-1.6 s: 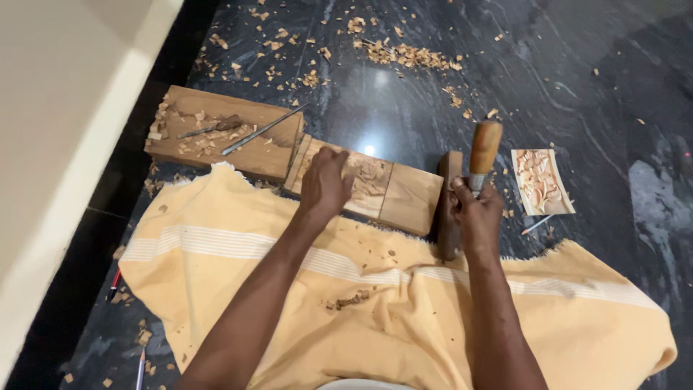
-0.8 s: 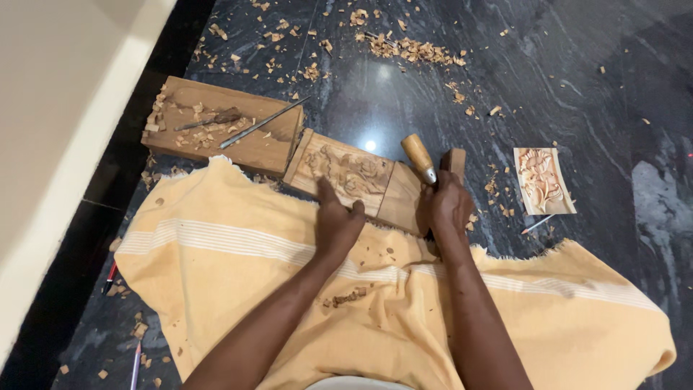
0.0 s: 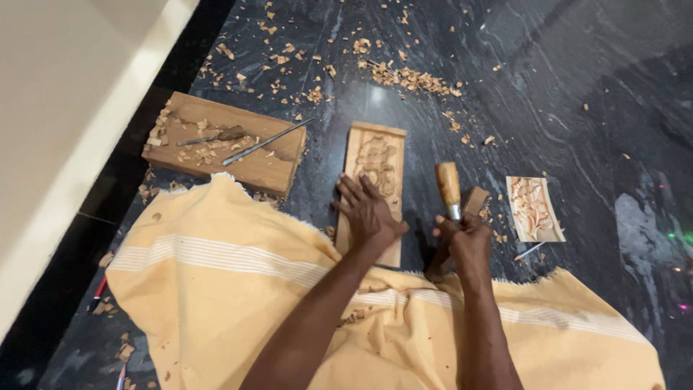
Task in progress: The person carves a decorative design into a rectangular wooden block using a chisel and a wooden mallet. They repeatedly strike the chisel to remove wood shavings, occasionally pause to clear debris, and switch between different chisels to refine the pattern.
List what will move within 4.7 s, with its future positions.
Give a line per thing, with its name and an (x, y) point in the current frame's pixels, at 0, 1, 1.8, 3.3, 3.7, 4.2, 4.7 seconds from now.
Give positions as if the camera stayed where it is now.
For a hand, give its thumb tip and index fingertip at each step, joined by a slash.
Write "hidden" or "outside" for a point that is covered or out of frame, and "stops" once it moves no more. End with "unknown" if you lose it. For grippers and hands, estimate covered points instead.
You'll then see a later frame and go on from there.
carved rectangular wooden panel: (372, 193) (360, 201) stops
large chisel with light wooden handle: (455, 212) (390, 155) (371, 140) (382, 138) (382, 137) (389, 143) (388, 143)
dark wooden block mallet: (458, 229) (458, 229) (450, 229) (488, 211) (492, 196) (457, 76) (448, 81)
left hand: (405, 225)/(361, 171) (400, 165)/(405, 159) (377, 153)/(382, 138) (399, 121)/(397, 116) (399, 124)/(397, 117) (407, 135)/(405, 125) (406, 133)/(405, 124)
right hand: (439, 216)/(442, 218) (396, 170)/(398, 154) (426, 239)/(458, 224) (465, 225)/(476, 217) (467, 221)/(488, 203) (475, 107)/(469, 58) (478, 115)/(462, 68)

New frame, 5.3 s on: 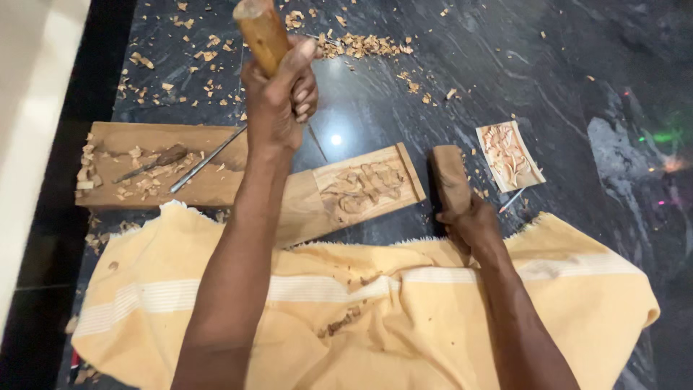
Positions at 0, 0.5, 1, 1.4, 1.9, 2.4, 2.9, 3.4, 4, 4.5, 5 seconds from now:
carved rectangular wooden panel: (338, 196) (338, 196) (338, 196) (338, 196) (346, 200) (336, 195) (340, 175) (347, 183) stops
large chisel with light wooden handle: (286, 87) (283, 123) (279, 120) (294, 122) (465, 182) (419, 192) (440, 181) (387, 238) (416, 228) (380, 241) (376, 244)
dark wooden block mallet: (455, 200) (438, 185) stops
left hand: (309, 50)/(311, 51) (292, 80)/(285, 80) (289, 99)/(283, 96) (323, 112)/(313, 95) (353, 238)/(341, 178) (303, 213)/(314, 169) (293, 130)/(278, 104) (305, 124)/(307, 113) (308, 124)/(308, 112) (314, 117)/(312, 110) (317, 119)/(312, 109)
right hand: (440, 212)/(453, 195) (426, 198)/(433, 190) (429, 197)/(443, 193) (434, 184)/(453, 182) (436, 187)/(450, 166) (392, 199)/(419, 186) (419, 204)/(418, 191) (387, 254)/(384, 218) (414, 246)/(406, 232) (379, 261)/(380, 225) (379, 257)/(378, 228)

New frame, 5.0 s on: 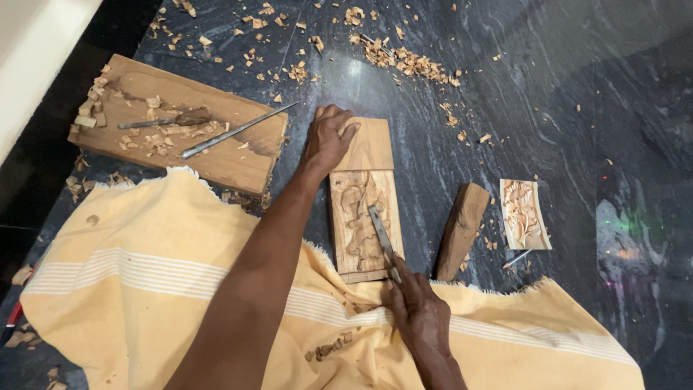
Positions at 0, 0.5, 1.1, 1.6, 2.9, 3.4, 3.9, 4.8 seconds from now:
large chisel with light wooden handle: (394, 273) (394, 267) (391, 262) (397, 265) (394, 264) (411, 241) (427, 204) (400, 260)
right hand: (395, 287)/(399, 257) (395, 282)/(397, 250) (390, 275)/(395, 244) (398, 278)/(400, 250) (398, 275)/(397, 248) (415, 257)/(409, 236) (440, 213)/(425, 200) (403, 273)/(403, 250)

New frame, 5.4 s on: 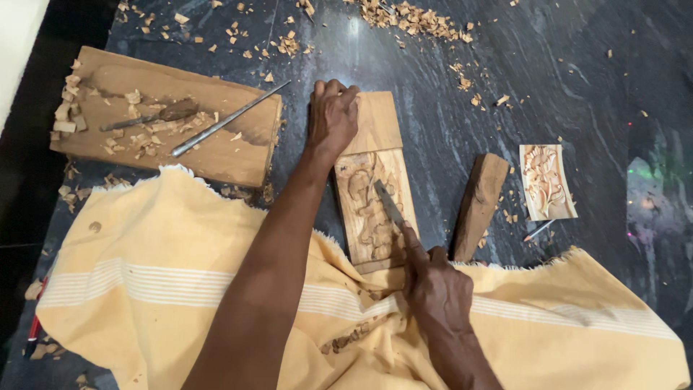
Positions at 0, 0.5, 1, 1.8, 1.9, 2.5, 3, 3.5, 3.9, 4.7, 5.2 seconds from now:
large chisel with light wooden handle: (412, 238) (445, 202) (415, 243) (412, 243) (413, 243) (411, 242) (408, 235) (409, 242) (415, 236) (444, 260) (424, 256)
right hand: (411, 261)/(408, 227) (458, 218)/(452, 190) (420, 255)/(418, 233) (413, 255)/(414, 232) (413, 256)/(412, 231) (410, 260)/(410, 233) (408, 255)/(407, 226) (410, 255)/(408, 230) (418, 248)/(416, 227) (437, 267)/(441, 248) (422, 275)/(434, 246)

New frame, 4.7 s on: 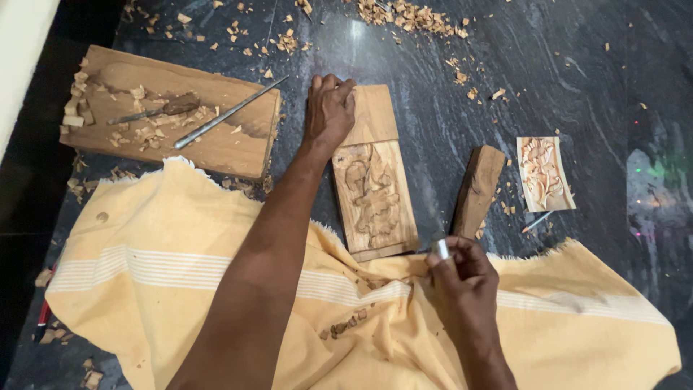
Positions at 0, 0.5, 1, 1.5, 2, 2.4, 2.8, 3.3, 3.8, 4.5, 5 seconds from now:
carved rectangular wooden panel: (368, 171) (368, 174) (368, 174) (370, 175) (369, 175) (361, 168) (356, 160) (355, 179) (335, 156) (323, 154) (323, 154)
large chisel with light wooden handle: (443, 251) (415, 250) (392, 250) (392, 240) (410, 201) (460, 237) (507, 244) (474, 249) (455, 222) stops
dark wooden block mallet: (476, 196) (476, 196) (476, 196) (476, 196) (476, 196) (476, 196) (476, 196) (476, 196) (476, 196) (476, 196) (469, 209)
small chisel with dark wooden handle: (155, 112) (155, 112) (155, 112) (155, 112) (155, 112) (155, 112) (155, 112) (155, 112) (155, 112) (155, 112) (107, 122)
left hand: (351, 97)/(353, 85) (351, 100)/(353, 89) (351, 98)/(352, 87) (353, 98)/(353, 90) (351, 99)/(355, 87) (333, 100)/(325, 76) (323, 127)/(308, 107) (383, 233)/(320, 171) (329, 221)/(291, 146) (145, 83)/(134, 47) (140, 92)/(134, 85)
right hand: (435, 258)/(440, 240) (421, 267)/(433, 238) (412, 262)/(414, 237) (428, 246)/(427, 227) (452, 216)/(456, 194) (426, 236)/(428, 242) (429, 222)/(429, 237) (407, 200)/(397, 204) (413, 183)/(420, 188) (471, 207)/(494, 199) (459, 211)/(473, 200)

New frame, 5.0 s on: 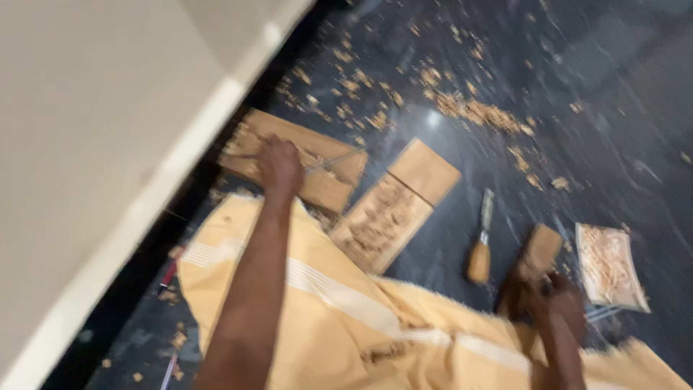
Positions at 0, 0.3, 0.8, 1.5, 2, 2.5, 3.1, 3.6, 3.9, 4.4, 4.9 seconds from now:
dark wooden block mallet: (528, 272) (522, 268) (520, 264) (522, 265) (561, 244) (584, 143) (493, 131) (484, 129) (482, 128) (475, 150) (467, 139)
small chisel with dark wooden handle: (271, 158) (309, 133) (378, 175) (384, 177) (386, 172) (396, 179) (395, 183) (393, 182) (389, 178) (384, 181) (384, 182)
left hand: (288, 148)/(286, 144) (308, 124)/(314, 113) (389, 175)/(380, 168) (391, 185)/(387, 177) (391, 178)/(394, 180) (400, 187)/(396, 182) (399, 188)/(395, 184) (398, 189)/(393, 189) (394, 186)/(395, 186) (391, 188)/(386, 191) (391, 186)/(387, 189)
right hand: (522, 278)/(540, 273) (514, 275)/(533, 272) (513, 269)/(532, 272) (492, 275)/(534, 275) (529, 262)/(548, 243) (516, 158)/(592, 139) (464, 169)/(503, 129) (461, 164)/(487, 123) (460, 169)/(505, 124) (458, 198)/(496, 161) (449, 189)/(490, 151)

